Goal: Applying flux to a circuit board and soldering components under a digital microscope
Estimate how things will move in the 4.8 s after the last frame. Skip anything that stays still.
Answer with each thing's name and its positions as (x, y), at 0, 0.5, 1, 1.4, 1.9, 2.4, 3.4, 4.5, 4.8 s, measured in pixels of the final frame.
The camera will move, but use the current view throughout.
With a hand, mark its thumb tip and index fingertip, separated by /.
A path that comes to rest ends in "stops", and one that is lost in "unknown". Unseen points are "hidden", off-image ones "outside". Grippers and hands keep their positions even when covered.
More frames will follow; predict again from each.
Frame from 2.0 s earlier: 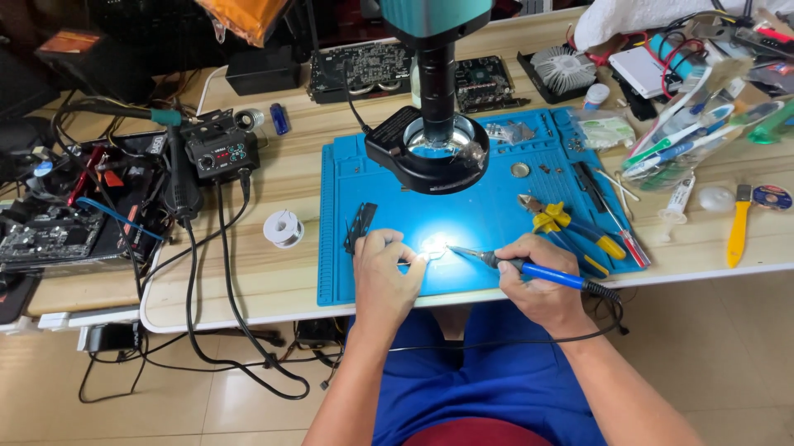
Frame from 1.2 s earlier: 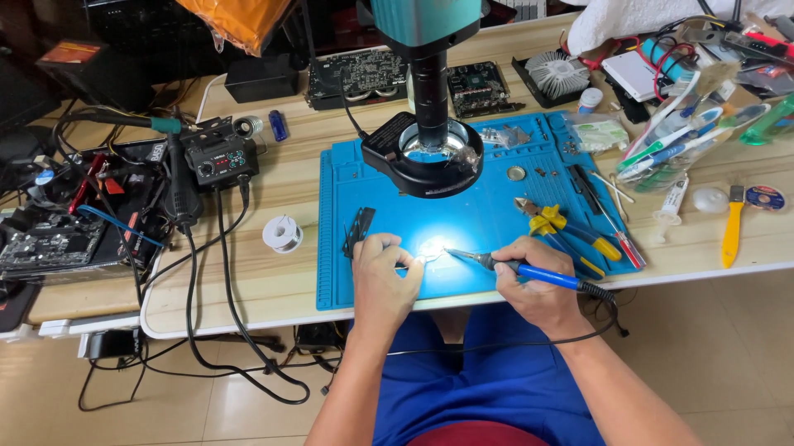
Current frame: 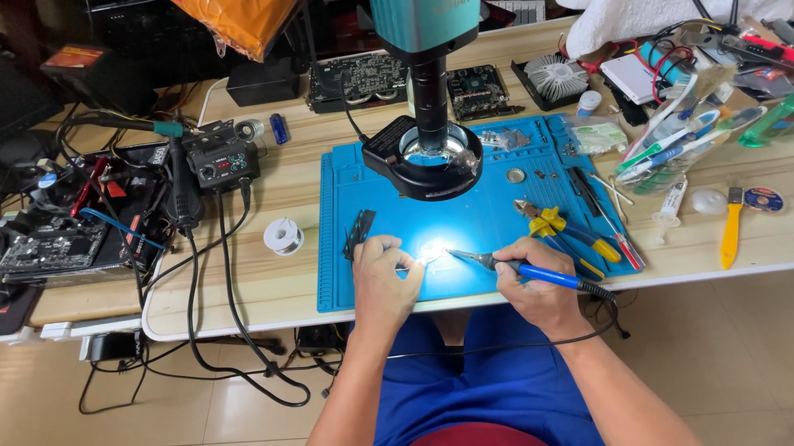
right hand: (501, 258)/(498, 257) (500, 258)/(496, 259) (498, 258)/(496, 260) (497, 259)/(497, 260) (497, 259)/(495, 259) (498, 260)/(495, 260) (496, 261)/(494, 261) (499, 256)/(497, 254) (518, 249)/(514, 244)

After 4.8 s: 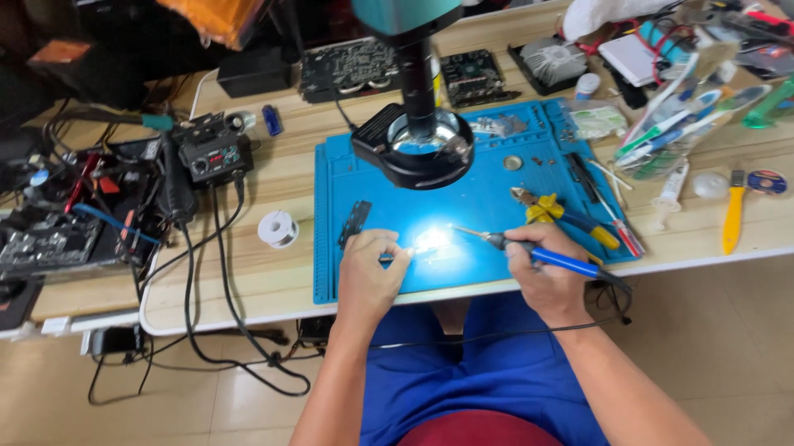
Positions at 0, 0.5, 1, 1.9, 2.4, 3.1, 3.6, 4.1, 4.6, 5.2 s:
blue-handled soldering iron: (533, 251) (525, 255) (516, 254) (514, 254) (512, 254) (517, 256) stops
right hand: (513, 238)/(509, 233) (507, 240)/(505, 237) (493, 240)/(493, 239) (492, 241)/(490, 238) (491, 244)/(490, 241) (495, 247)/(493, 243) stops

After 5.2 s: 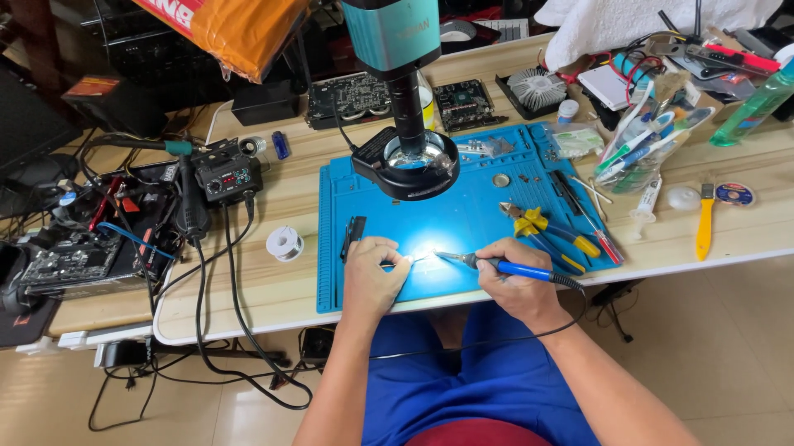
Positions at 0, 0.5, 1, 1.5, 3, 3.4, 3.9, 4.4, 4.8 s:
blue-handled soldering iron: (501, 265) (500, 265) (500, 265) (500, 266) (517, 262) (515, 261) (506, 262) stops
right hand: (482, 255)/(480, 256) (479, 256)/(478, 257) (481, 257)/(478, 255) (479, 258)/(477, 256) (499, 249)/(493, 245) (499, 249)/(497, 243) (487, 250)/(483, 248) stops

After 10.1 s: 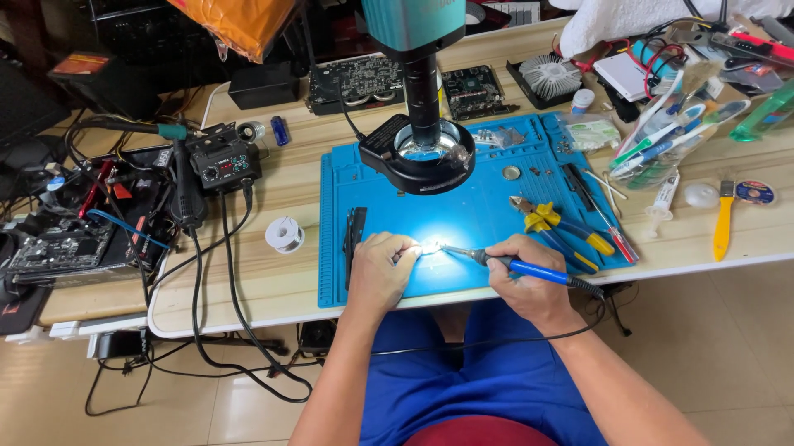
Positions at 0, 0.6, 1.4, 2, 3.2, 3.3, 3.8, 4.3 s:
left hand: (416, 252)/(416, 251) (407, 255)/(403, 234) (419, 264)/(405, 233) (419, 264)/(407, 234) (422, 266)/(412, 240) stops

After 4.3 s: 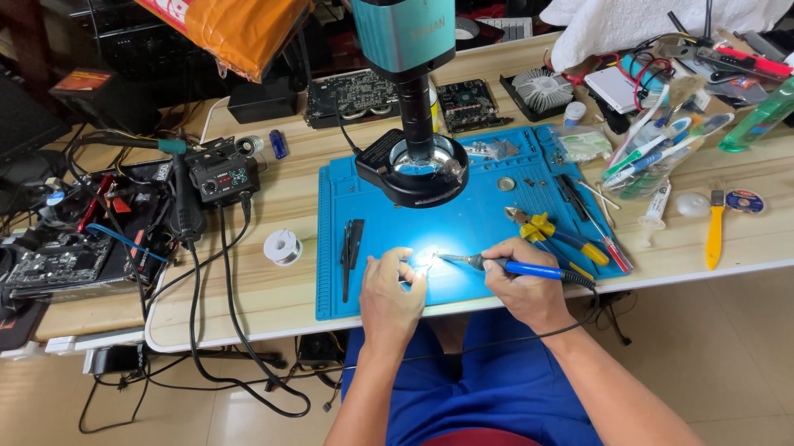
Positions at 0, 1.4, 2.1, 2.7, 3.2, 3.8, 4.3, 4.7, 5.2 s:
short piece of solder wire: (429, 264) (427, 271) (430, 267) (427, 263) (434, 231) (436, 233) (428, 242) (431, 247) (424, 259)
left hand: (419, 278)/(411, 256) (416, 284)/(412, 259) (421, 283)/(415, 259) (412, 277)/(406, 253) (420, 240)/(409, 216) (416, 245)/(409, 218) (410, 257)/(402, 227) (413, 263)/(403, 233) (410, 268)/(400, 241)

